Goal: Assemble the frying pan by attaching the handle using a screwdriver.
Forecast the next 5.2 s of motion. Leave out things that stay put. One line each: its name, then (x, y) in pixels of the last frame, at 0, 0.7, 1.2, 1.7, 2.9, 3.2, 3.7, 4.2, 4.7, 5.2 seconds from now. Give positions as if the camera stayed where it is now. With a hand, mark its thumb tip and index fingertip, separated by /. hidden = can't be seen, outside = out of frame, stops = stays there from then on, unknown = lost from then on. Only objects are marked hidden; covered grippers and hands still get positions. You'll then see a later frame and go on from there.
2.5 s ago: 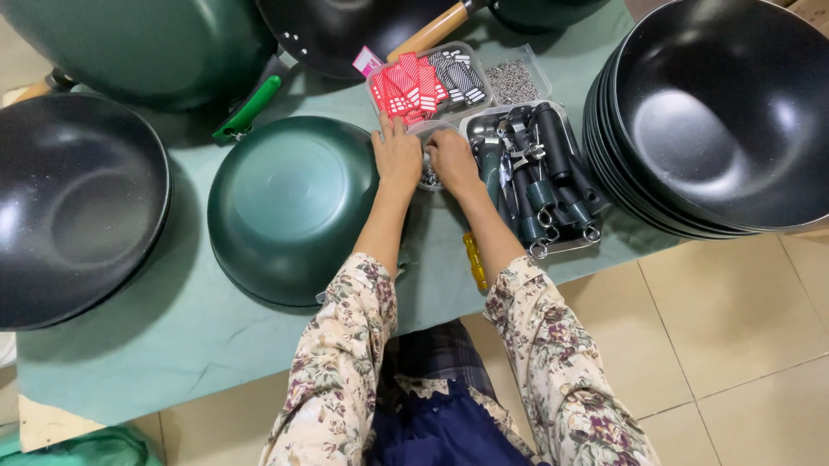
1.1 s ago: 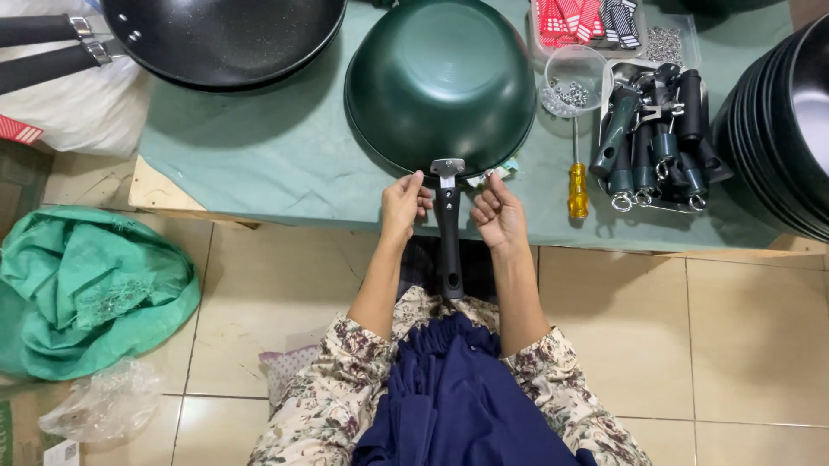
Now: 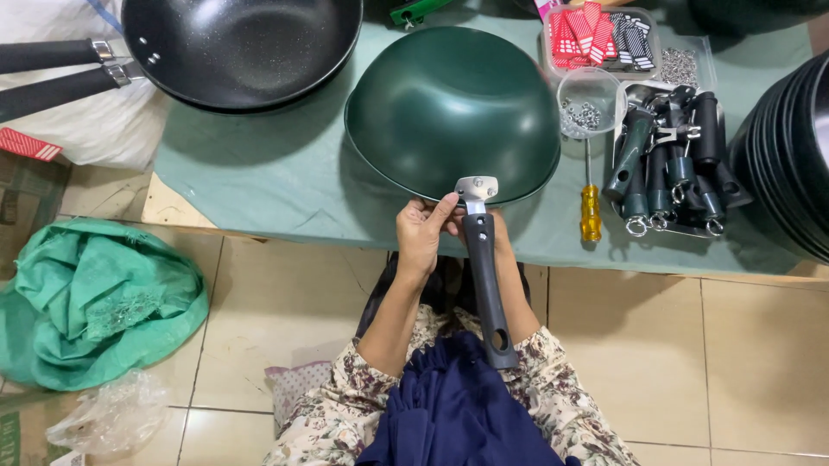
green frying pan with handle: (452, 119) (456, 122) (454, 118) (453, 116) (453, 106) stops
small metal nut: hidden hidden hidden hidden (539, 167) (470, 162) hidden hidden hidden hidden
left hand: (456, 196)/(448, 205) (456, 196)/(451, 204) (452, 197)/(449, 209) (453, 198)/(451, 210) (460, 177)/(460, 194) (463, 168)/(464, 187) stops
right hand: (452, 214)/(452, 207) (477, 205)/(463, 199) (483, 200)/(467, 194) (517, 209)/(511, 204) (537, 174)/(543, 147) (478, 164)/(469, 160) (468, 164)/(465, 161) (467, 167)/(481, 162) (470, 166)/(472, 164) (508, 160)/(478, 169)

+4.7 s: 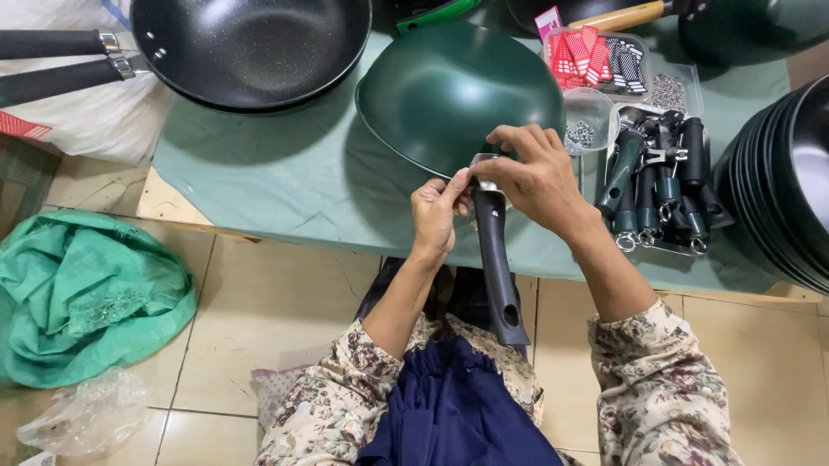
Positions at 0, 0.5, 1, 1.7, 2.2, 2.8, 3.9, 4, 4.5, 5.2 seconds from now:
green frying pan with handle: (460, 105) (458, 105) (461, 106) (462, 107) (463, 107) (458, 121) (444, 129) (444, 132) (445, 154) (479, 206)
small green patterned cloth: (507, 207) (507, 207) (507, 207) (507, 207) (507, 207) (507, 207) (547, 183) (553, 183) (582, 207) (582, 207)
left hand: (465, 173)/(466, 189) (464, 169)/(465, 188) (464, 170)/(464, 189) (465, 176)/(465, 193) (464, 178)/(464, 195) (451, 186)/(450, 201) (415, 194)/(411, 210) (415, 196)/(411, 212) (372, 223)/(364, 200) (359, 230)/(352, 197)
right hand: (476, 168)/(479, 166) (513, 165)/(484, 172) (522, 167)/(482, 173) (515, 162)/(476, 167) (471, 172)/(476, 176) (534, 170)/(519, 152) (536, 206)/(548, 188) (526, 196)/(547, 164) (536, 192)/(528, 162) (548, 208)/(514, 187)

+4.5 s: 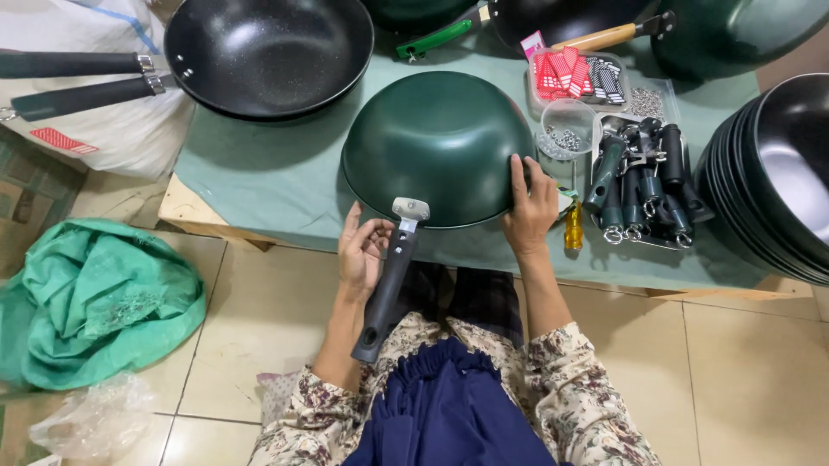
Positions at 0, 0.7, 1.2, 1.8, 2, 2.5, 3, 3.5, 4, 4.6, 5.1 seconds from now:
green frying pan with handle: (439, 150) (465, 180) (457, 130) (457, 142) (459, 151) (468, 162) stops
yellow-handled screwdriver: (574, 211) (574, 211) (574, 211) (574, 211) (574, 211) (580, 212) (584, 212) (585, 244) (585, 323) (454, 160) (415, 105)
left hand: (373, 219)/(366, 199) (361, 214)/(355, 183) (358, 171)/(359, 176) (374, 181)/(375, 194) (373, 184)/(375, 197) (384, 197)/(384, 212) (361, 196)/(376, 199) (533, 261)/(538, 259) (569, 329)/(579, 309) (349, 200)/(354, 190) (365, 148)/(363, 148)
right hand: (521, 183)/(512, 155) (523, 175)/(493, 158) (558, 106)/(577, 71) (543, 175)/(560, 142) (549, 187)/(561, 156) (560, 198)/(569, 176) (558, 241)/(569, 226) (566, 280)/(586, 266) (587, 365)/(586, 345) (494, 194)/(492, 176) (465, 138)/(462, 126)

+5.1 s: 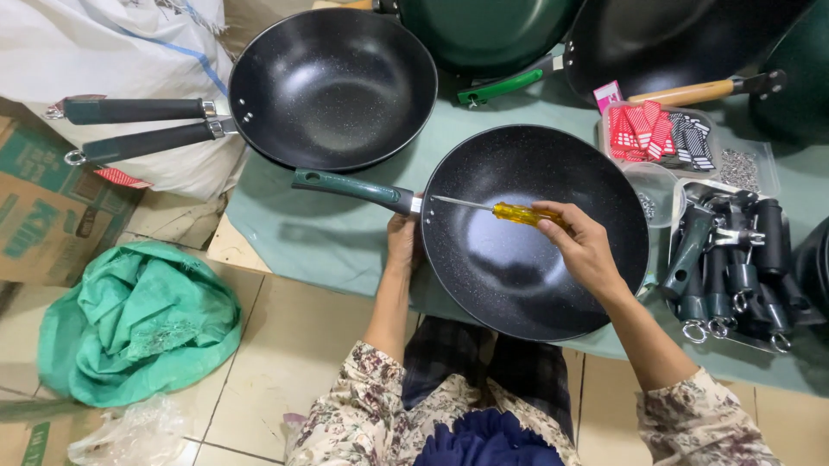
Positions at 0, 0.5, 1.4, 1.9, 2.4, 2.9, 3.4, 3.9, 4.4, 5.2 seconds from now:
right hand: (540, 218)/(536, 203) (549, 220)/(543, 205) (554, 205)/(547, 199) (557, 206)/(557, 190) (564, 195)/(555, 196) (565, 204)/(564, 193) (566, 206)/(562, 199) stops

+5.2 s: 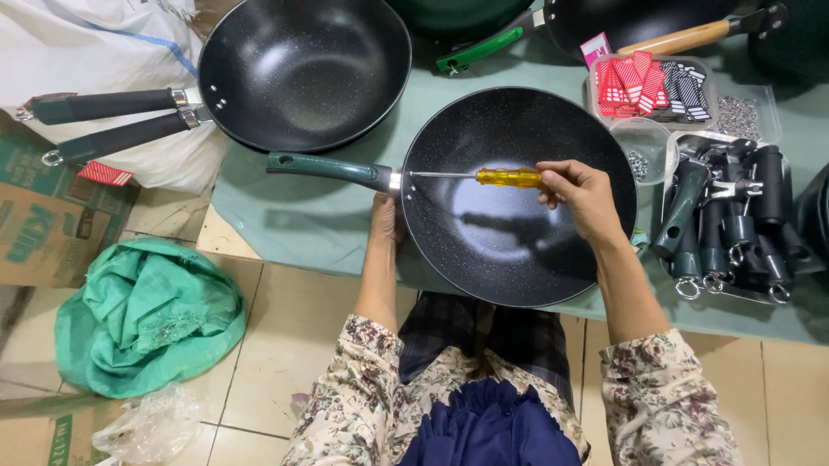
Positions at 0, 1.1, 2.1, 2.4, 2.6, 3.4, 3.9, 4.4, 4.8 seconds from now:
left hand: (403, 179)/(404, 172) (405, 178)/(406, 172) (403, 195)/(408, 191) stops

